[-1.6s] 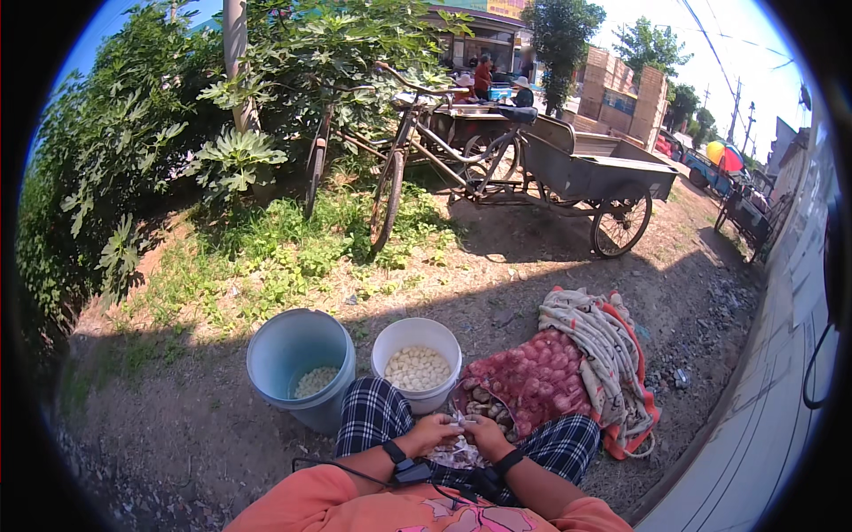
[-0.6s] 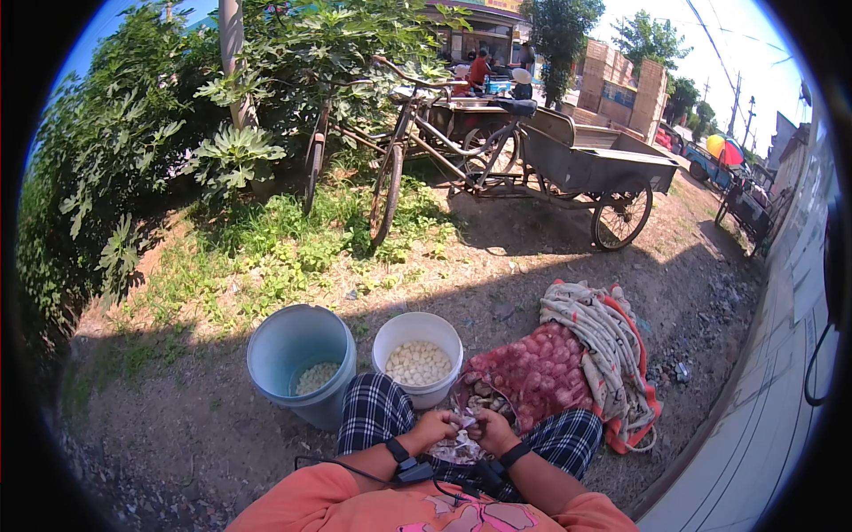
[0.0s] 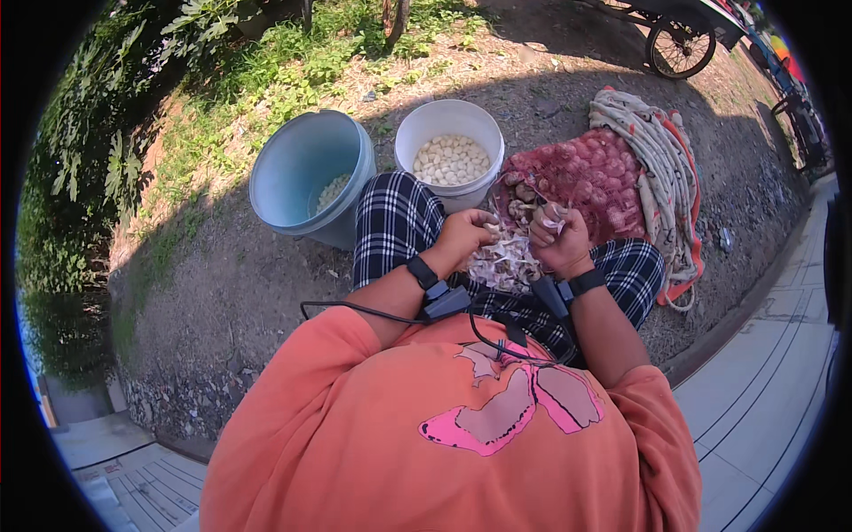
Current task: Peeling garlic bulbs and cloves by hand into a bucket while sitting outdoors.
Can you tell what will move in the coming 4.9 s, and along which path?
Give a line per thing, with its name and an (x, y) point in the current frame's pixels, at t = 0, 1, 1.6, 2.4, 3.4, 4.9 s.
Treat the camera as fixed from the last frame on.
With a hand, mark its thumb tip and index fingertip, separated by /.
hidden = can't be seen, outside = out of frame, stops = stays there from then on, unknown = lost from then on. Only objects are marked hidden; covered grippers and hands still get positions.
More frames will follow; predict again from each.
garlic clove: (491, 229) (502, 241) (462, 141) hidden hidden hidden
left hand: (495, 238)/(497, 224) (505, 251)/(507, 228) (464, 221)/(462, 215) (445, 187)/(441, 179) (438, 192)/(435, 185) (500, 219)/(495, 178)
right hand: (556, 210)/(555, 222) (505, 217)/(492, 229) (474, 140)/(467, 150) (507, 201)/(514, 195) (511, 194)/(515, 189) (511, 213)/(505, 194)

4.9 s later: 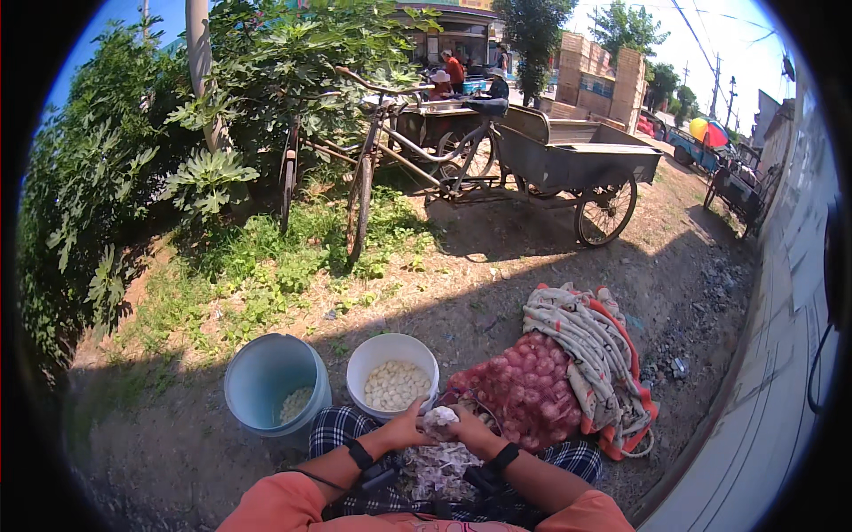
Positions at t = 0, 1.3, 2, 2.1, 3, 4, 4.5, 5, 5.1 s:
garlic bulb: (439, 422) (436, 417) (434, 422) (459, 417) (433, 421) (436, 424) (432, 417) (424, 427) (427, 432)
right hand: (442, 431)/(439, 414) (447, 404)/(440, 404) (463, 399)/(459, 411) (479, 389)/(475, 401) (442, 403)/(436, 416) (504, 378)/(506, 393) (458, 447)/(460, 449) (449, 445)/(448, 433) (449, 432)/(447, 421)

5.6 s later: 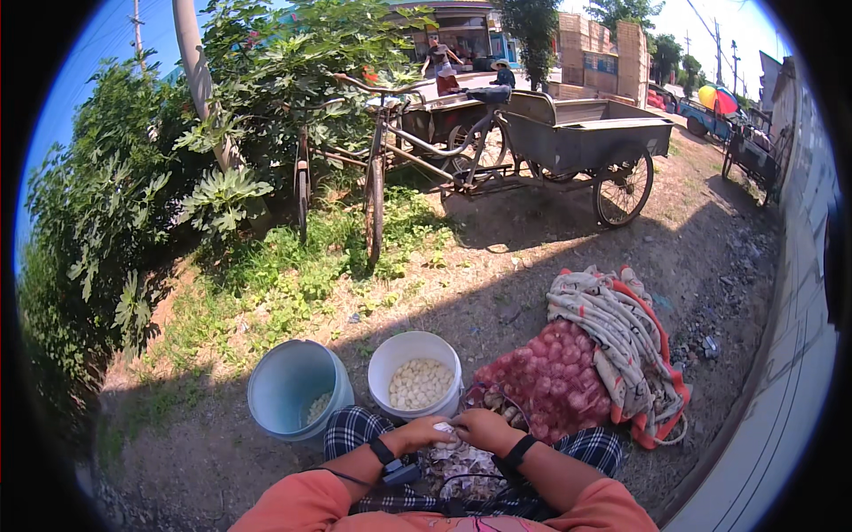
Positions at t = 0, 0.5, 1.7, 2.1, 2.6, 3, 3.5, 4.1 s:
garlic bulb: (445, 430) (449, 439) (446, 409) (453, 421) (447, 421) (441, 414) (441, 414) (440, 421)
garlic clove: hidden hidden hidden hidden hidden hidden (478, 399) (454, 412)
left hand: (451, 437)/(457, 427) (455, 442)/(461, 431) (451, 419)/(452, 396) (461, 440)/(456, 402) (458, 434)/(454, 406) (448, 412)/(447, 394) (458, 418)/(456, 402) (456, 418)/(460, 404)
right hand: (458, 432)/(455, 425) (463, 433)/(462, 427) (462, 414)/(467, 412) (451, 424)/(462, 422) (450, 417)/(458, 420) (467, 403)/(457, 410) (483, 387)/(473, 395) (460, 415)/(460, 419)

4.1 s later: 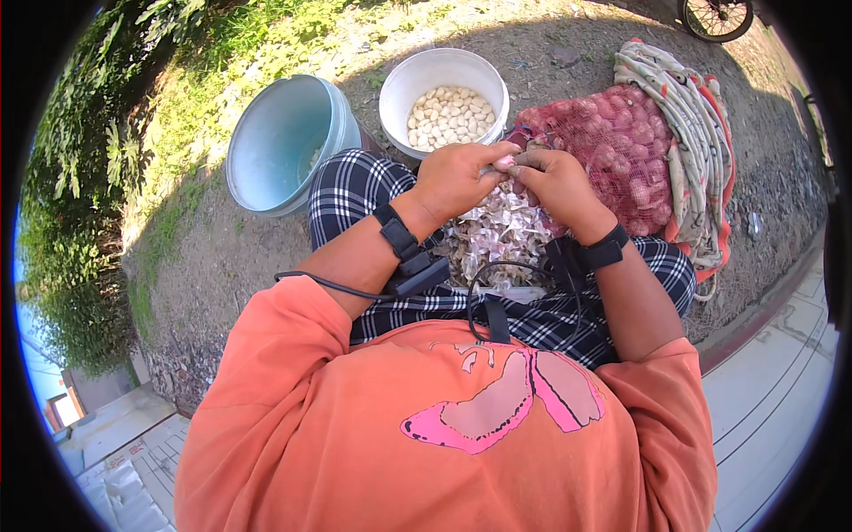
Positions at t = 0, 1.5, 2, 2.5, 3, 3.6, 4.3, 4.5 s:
garlic bulb: (482, 173) (487, 166) (482, 171) (480, 173) (481, 175) (484, 187) (481, 189) (482, 194)
garlic clove: (505, 162) (504, 155) (497, 163) (493, 165) (493, 168) (507, 153) (515, 146) (505, 149)
left hand: (507, 172)/(515, 151) (504, 171)/(514, 145) (501, 174)/(495, 150) (496, 176)/(488, 158) (497, 174)/(485, 163) (506, 168)/(513, 146) (504, 159)/(505, 145) (506, 163)/(507, 153)
right hand: (512, 168)/(511, 174) (536, 154)/(539, 153) (514, 168)/(513, 162) (510, 170)/(513, 165) (509, 173)/(508, 165) (539, 142)/(527, 142) (532, 135)/(530, 147) (522, 142)/(517, 150)

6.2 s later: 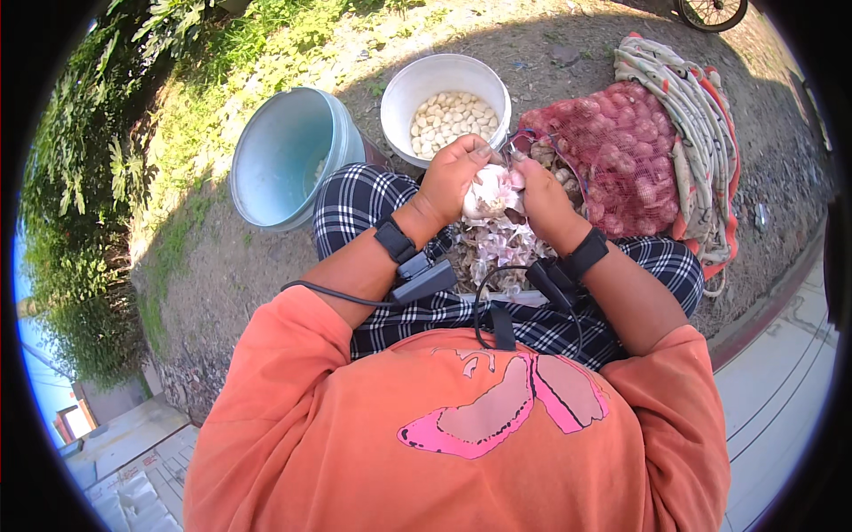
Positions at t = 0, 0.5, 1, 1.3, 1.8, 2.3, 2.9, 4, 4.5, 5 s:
garlic bulb: (490, 192) (485, 182) (497, 182) (488, 180) (484, 181) (481, 172) (480, 176) (481, 170) (481, 171) (486, 187)
garlic clove: (516, 178) (530, 184) (512, 175) (509, 170) (498, 177) (498, 170) (498, 160) (498, 166) (496, 169) (504, 159)
left hand: (487, 150)/(496, 159) (482, 148)/(482, 136) (515, 188)/(519, 165) (509, 182)/(506, 162) (500, 180)/(496, 169) (502, 177)/(497, 167) (499, 168)/(493, 155) (502, 175)/(502, 161) (500, 172)/(495, 160) (503, 167)/(508, 145)
right hand: (516, 166)/(502, 186) (536, 175)/(528, 181) (518, 161)/(508, 172) (511, 170)/(518, 175) (504, 180)/(510, 184) (510, 173)/(513, 181) (515, 164)/(517, 159) (513, 173)/(515, 170) (512, 169)/(517, 168) (531, 169)/(521, 171)

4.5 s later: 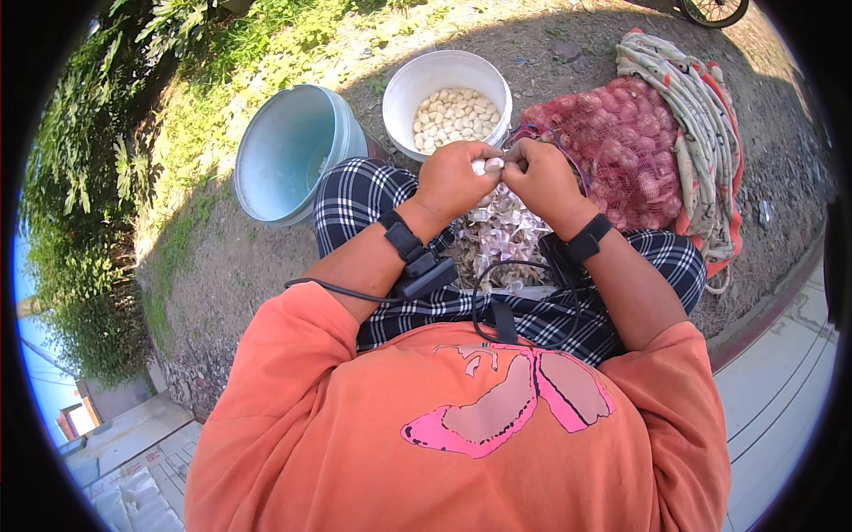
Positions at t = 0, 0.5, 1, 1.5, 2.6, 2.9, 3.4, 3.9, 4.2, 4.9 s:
garlic bulb: (479, 168) (484, 182) (479, 174) (475, 197) (479, 181) (483, 177) (474, 233) (498, 159) stops
garlic clove: hidden (542, 188) hidden hidden hidden (527, 196) (470, 96) hidden hidden hidden
garlic clove: (494, 165) (501, 155) (497, 147) (512, 170) (496, 160) (511, 181) (479, 90) hidden hidden hidden
left hand: (497, 168)/(493, 156) (500, 163)/(506, 141) (499, 161)/(495, 143) (496, 165)/(510, 153) (498, 174)/(500, 153) (506, 186)/(506, 158) (499, 223)/(491, 206) (505, 177)/(506, 134) (511, 187)/(496, 125) (506, 186)/(497, 136)
right hand: (510, 165)/(514, 164) (529, 164)/(519, 166) (512, 153)/(507, 157) (526, 143)/(520, 148) (538, 185)/(530, 181) (512, 162)/(503, 173) (505, 104)/(493, 109) (519, 161)/(511, 150) (511, 157)/(513, 147) (490, 166)/(510, 165)

